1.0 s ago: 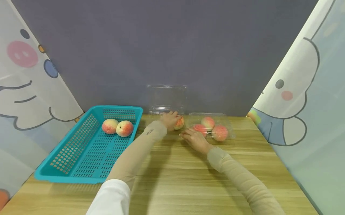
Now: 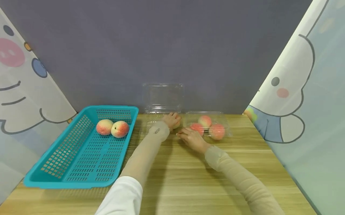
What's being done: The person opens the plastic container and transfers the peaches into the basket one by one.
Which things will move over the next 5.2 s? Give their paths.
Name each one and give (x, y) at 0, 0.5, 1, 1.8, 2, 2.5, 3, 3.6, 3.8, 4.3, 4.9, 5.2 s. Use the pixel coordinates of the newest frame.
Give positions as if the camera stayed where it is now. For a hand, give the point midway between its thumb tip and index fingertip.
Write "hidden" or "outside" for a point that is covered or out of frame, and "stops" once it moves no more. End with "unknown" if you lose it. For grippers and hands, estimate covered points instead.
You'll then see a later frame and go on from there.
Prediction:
pink and yellow peach: (176, 122) (175, 121) (175, 121) (173, 120) (173, 117) (173, 114) (174, 113) (173, 115) (171, 116) (166, 117) (153, 118) (141, 118)
left hand: (176, 125) (175, 125) (176, 126) (174, 126) (174, 124) (172, 119) (174, 118) (172, 121) (170, 122) (166, 123) (150, 123) (139, 123)

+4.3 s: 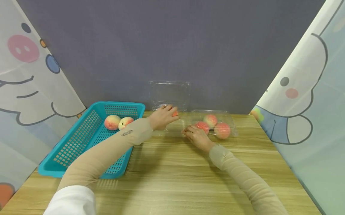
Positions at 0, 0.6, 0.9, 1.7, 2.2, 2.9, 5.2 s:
pink and yellow peach: (172, 114) (159, 114) (148, 114) (122, 123) (114, 129) (111, 135) (111, 137)
left hand: (172, 120) (156, 119) (145, 119) (119, 126) (111, 135) (106, 140) (109, 141)

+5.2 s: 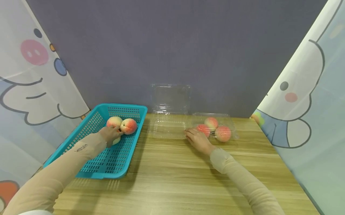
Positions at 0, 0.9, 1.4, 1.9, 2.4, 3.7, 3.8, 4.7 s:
left hand: (112, 141) (121, 128) (146, 138) (165, 150) (187, 151) (237, 138) (237, 138) (234, 138)
right hand: (185, 136) (192, 142) (209, 150) (241, 136) (235, 139) stops

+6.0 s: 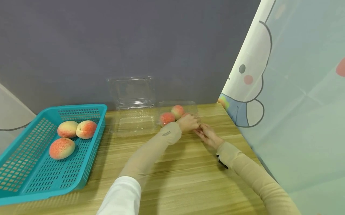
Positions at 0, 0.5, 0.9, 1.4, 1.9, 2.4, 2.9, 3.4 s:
left hand: (198, 126) (197, 125) (197, 118) (197, 120) (189, 118) (170, 119) (167, 112) (163, 88)

